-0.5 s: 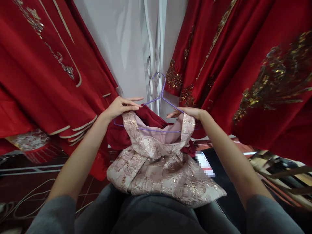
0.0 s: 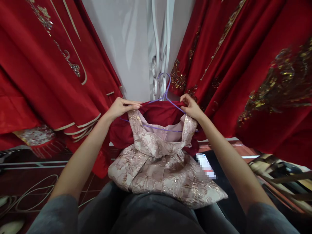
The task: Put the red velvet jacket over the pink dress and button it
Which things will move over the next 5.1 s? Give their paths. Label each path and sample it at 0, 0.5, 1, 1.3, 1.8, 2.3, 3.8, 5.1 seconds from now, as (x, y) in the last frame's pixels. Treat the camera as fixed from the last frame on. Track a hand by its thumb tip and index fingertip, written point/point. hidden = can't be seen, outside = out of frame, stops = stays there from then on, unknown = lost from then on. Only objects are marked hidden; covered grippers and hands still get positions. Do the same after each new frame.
red velvet jacket: (158, 115) (161, 114) (164, 118) (166, 117) (167, 128) (166, 130) (165, 132) (164, 132)
left hand: (138, 107)/(140, 105) (121, 99)/(121, 96) (132, 116)/(128, 110) (145, 113)/(142, 113) (168, 120)/(161, 122) (156, 131)/(155, 132) (164, 133)/(164, 134) (161, 128)/(166, 129)
right hand: (180, 108)/(179, 103) (218, 108)/(212, 102) (212, 131)/(209, 132) (182, 133)/(181, 131) (166, 144)/(162, 138) (175, 141)/(173, 139) (169, 132)/(169, 128) (177, 141)/(173, 123)

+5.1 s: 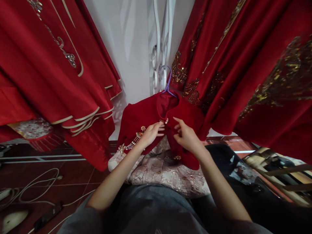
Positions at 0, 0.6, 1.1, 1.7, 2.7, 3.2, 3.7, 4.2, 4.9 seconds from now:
left hand: (160, 123)/(166, 124) (145, 127)/(143, 127) (143, 134)/(142, 131) (145, 132)/(145, 130) (141, 148)/(146, 147) (143, 150)/(144, 150) (143, 149)/(143, 149) (143, 148)/(145, 148) (144, 149)/(142, 147)
right hand: (177, 135)/(172, 118) (179, 144)/(180, 135) (170, 149)/(174, 144) (150, 132)/(148, 129) (167, 145)/(164, 144) (164, 150)/(163, 144) (147, 147)/(147, 144) (148, 146)/(148, 143) (155, 147)/(156, 144)

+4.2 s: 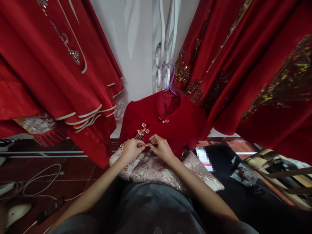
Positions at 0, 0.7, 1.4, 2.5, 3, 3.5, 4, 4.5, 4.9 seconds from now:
red velvet jacket: (164, 127) (164, 127) (164, 127) (164, 127) (165, 127) (168, 127) (173, 127) (168, 125) (167, 109)
left hand: (144, 146)/(146, 147) (145, 147)/(144, 145) (146, 147)/(144, 148) (147, 129)/(147, 129) (147, 130)/(147, 130) (163, 122)/(166, 119) (167, 121)/(171, 122) (146, 112)/(152, 93) (131, 107)/(131, 98)
right hand: (149, 144)/(149, 142) (157, 145)/(157, 143) (151, 148)/(151, 145) (164, 153)/(162, 149) (165, 154)/(162, 150) (174, 144)/(170, 139) (177, 142)/(174, 138) (170, 107)/(184, 101) (176, 115)/(193, 107)

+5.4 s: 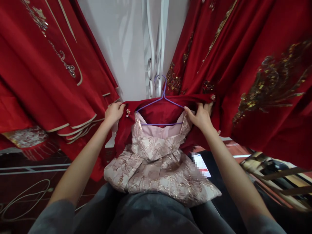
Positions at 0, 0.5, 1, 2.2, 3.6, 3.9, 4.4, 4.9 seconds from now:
pink brocade dress: (160, 161) (159, 161) (160, 162) (162, 166) stops
red velvet jacket: (162, 113) (122, 147) stops
left hand: (124, 105)/(124, 108) (122, 116)/(123, 114) (135, 117)/(135, 112) (162, 127)/(164, 125) (174, 139)/(171, 127) (173, 138)/(171, 127) (174, 139)/(173, 128) (171, 134)/(176, 129)
right hand: (185, 108)/(196, 103) (193, 109)/(196, 118) (189, 115)/(187, 109) (194, 121)/(193, 122) (212, 125)/(211, 124) (215, 130)/(212, 129) (210, 123)/(208, 122) (190, 112)/(190, 112)

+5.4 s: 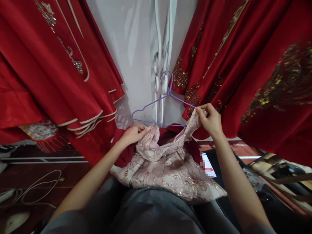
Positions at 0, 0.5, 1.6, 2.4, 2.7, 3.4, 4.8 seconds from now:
pink brocade dress: (165, 162) (165, 162) (164, 159) (164, 160) (164, 159) (162, 174) (162, 174)
red velvet jacket: (125, 150) (125, 150) (125, 150) (125, 150) (124, 144) (150, 116) (162, 110)
left hand: (150, 130)/(146, 132) (153, 129)/(153, 130) (132, 114)/(130, 115) (135, 107)/(137, 109) (131, 127)/(131, 125) (143, 105)/(144, 105) (133, 95)/(133, 95)
right hand: (198, 109)/(198, 110) (198, 109)/(198, 110) (198, 108)/(199, 109) (192, 107)/(191, 109) (191, 107)/(191, 109) (174, 105)/(174, 117) (190, 105)/(188, 99)

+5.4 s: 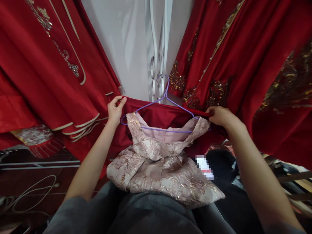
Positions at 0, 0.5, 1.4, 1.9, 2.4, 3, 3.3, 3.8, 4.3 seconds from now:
red velvet jacket: (162, 116) (164, 120) (161, 131) stops
left hand: (126, 98)/(125, 98) (135, 121)/(132, 117) (160, 137)/(157, 126) (162, 135)/(161, 132) (162, 134)/(162, 130) (163, 134)/(163, 132) (163, 134)/(164, 132) (161, 134)/(162, 132) (174, 152)/(171, 142)
right hand: (209, 116)/(206, 115) (201, 129)/(204, 124) (165, 134)/(168, 125) (166, 133)/(167, 131) (166, 132)/(166, 130) (165, 134)/(166, 128) (165, 134)/(167, 128) (174, 136)/(174, 124) (178, 133)/(174, 124)

